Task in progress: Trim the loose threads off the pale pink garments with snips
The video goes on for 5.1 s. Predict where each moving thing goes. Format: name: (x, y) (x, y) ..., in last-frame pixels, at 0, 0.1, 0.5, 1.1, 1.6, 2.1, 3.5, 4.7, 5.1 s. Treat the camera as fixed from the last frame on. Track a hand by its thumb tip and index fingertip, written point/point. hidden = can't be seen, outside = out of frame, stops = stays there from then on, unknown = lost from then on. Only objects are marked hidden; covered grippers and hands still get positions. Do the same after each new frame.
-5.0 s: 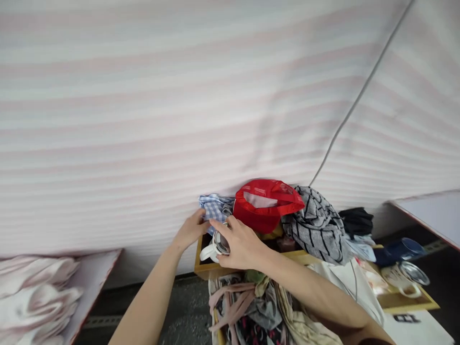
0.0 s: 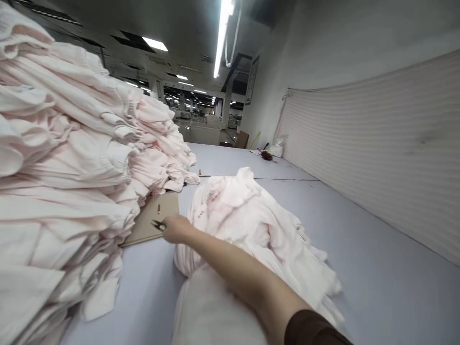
green-handled thread snips: (159, 225) (177, 221) outside outside outside outside outside outside outside
pale pink garment: (241, 244) (241, 244) (241, 244) (231, 276) (233, 262) (235, 262) (235, 260) (236, 260) (237, 257)
right hand: (167, 235)/(163, 228) (183, 232)/(178, 227) outside outside outside outside outside/(316, 342) outside outside

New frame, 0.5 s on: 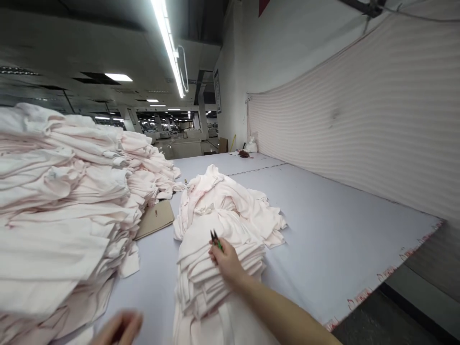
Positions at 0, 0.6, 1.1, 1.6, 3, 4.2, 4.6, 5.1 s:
green-handled thread snips: (216, 241) (261, 248) (252, 241) (249, 234) (243, 233) (269, 239) (267, 240) (265, 238)
pale pink garment: (216, 225) (215, 239) (214, 230) stops
left hand: (152, 286)/(150, 274) (210, 271)/(209, 265) (240, 240)/(236, 243) (233, 234)/(236, 236) (236, 220)/(234, 226) (246, 229)/(243, 234) (256, 241)/(253, 242) (246, 250)/(241, 246)
right hand: (211, 243)/(210, 243) (257, 249)/(252, 243) (249, 246)/(247, 241) (247, 238)/(244, 233) (242, 235)/(241, 233) (265, 241)/(261, 236) stops

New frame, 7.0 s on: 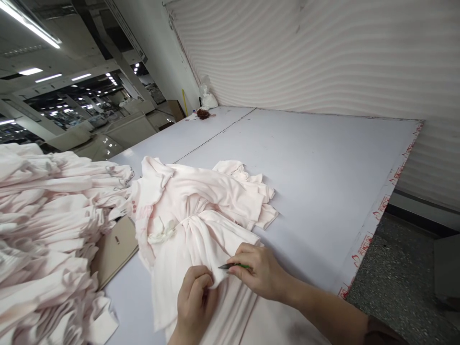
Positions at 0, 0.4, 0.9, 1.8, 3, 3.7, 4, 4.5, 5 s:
green-handled thread snips: (234, 265) (237, 268) (238, 261) (237, 247) (248, 250) (239, 256) (237, 254) (237, 256) (243, 258)
pale pink garment: (194, 230) (195, 230) (194, 230) (196, 230) (200, 224) stops
left hand: (207, 280)/(213, 289) (206, 279)/(213, 289) (206, 276)/(212, 284) (205, 245)/(206, 239) (223, 262)/(230, 265) (215, 247)/(212, 243) (216, 247)/(213, 243) (217, 246)/(215, 242) (215, 270)/(221, 277)
right hand: (231, 271)/(224, 267) (230, 273)/(225, 267) (230, 269)/(226, 263) (237, 247)/(234, 246) (247, 256)/(242, 249) (235, 260)/(233, 251) (233, 259)/(229, 251) (235, 260)/(230, 254) (242, 263)/(238, 260)

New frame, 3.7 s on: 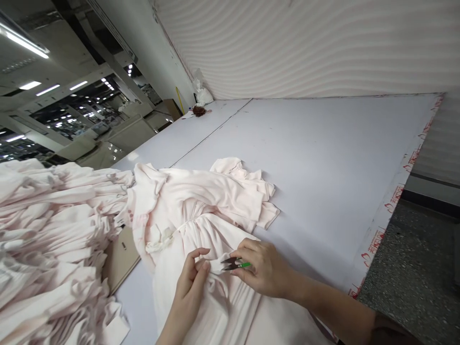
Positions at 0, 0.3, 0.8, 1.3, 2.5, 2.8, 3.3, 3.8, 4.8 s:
green-handled thread snips: (236, 265) (233, 262) (233, 265) (240, 265) (263, 252) (258, 252) (258, 256) (252, 266) (245, 262)
left hand: (207, 258)/(207, 252) (208, 259)/(208, 251) (210, 258)/(209, 250) (211, 282)/(216, 289) (240, 270)/(234, 269) (231, 268)/(240, 264) (223, 277)/(231, 281) (223, 282)/(227, 289) (221, 257)/(222, 249)
right hand: (231, 270)/(228, 260) (229, 268)/(224, 260) (230, 269)/(225, 264) (240, 271)/(234, 268) (264, 259)/(257, 256) (252, 257)/(252, 252) (257, 264)/(252, 259) (247, 276)/(243, 265) (243, 266)/(239, 261)

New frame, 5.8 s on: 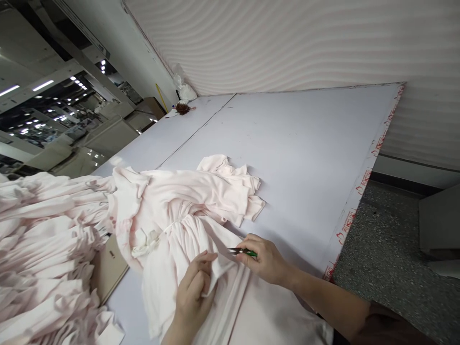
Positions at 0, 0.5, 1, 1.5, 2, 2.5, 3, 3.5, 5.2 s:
green-handled thread snips: (243, 252) (251, 247) (257, 244) (240, 241) (239, 250) (233, 258) (232, 254) (228, 260) (228, 253)
left hand: (211, 276)/(207, 298) (214, 267)/(212, 267) (188, 271)/(184, 281) (222, 252)/(222, 242) (212, 268)/(216, 265) (208, 273)/(213, 284) (209, 263)/(208, 262) (205, 251)/(207, 244) (215, 251)/(217, 244)
right hand: (239, 257)/(234, 256) (243, 249)/(240, 251) (252, 247)/(252, 247) (238, 244)/(239, 241) (239, 254)/(232, 250) (228, 262)/(223, 259) (234, 257)/(228, 254) (223, 264)/(221, 257) (227, 256)/(222, 252)

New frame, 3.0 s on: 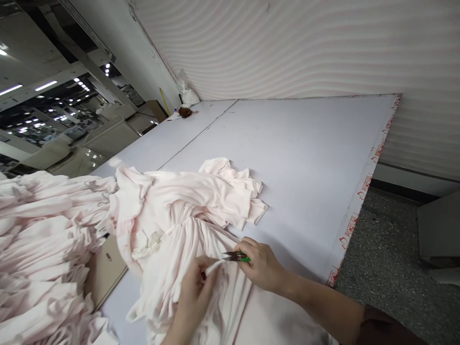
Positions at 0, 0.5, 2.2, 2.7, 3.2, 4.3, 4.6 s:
green-handled thread snips: (236, 257) (232, 262) (232, 255) (255, 240) (252, 259) (242, 256) (238, 263)
left hand: (213, 265)/(212, 265) (210, 253)/(211, 246) (220, 253)/(221, 246) (238, 261)/(238, 270) (190, 255)/(190, 264) (215, 269)/(212, 258) (211, 265)/(211, 252)
right hand: (238, 260)/(232, 257) (228, 266)/(225, 260) (232, 259)/(227, 254) (252, 243)/(249, 245) (250, 266)/(250, 267) (241, 261)/(237, 259) (236, 268)/(233, 266)

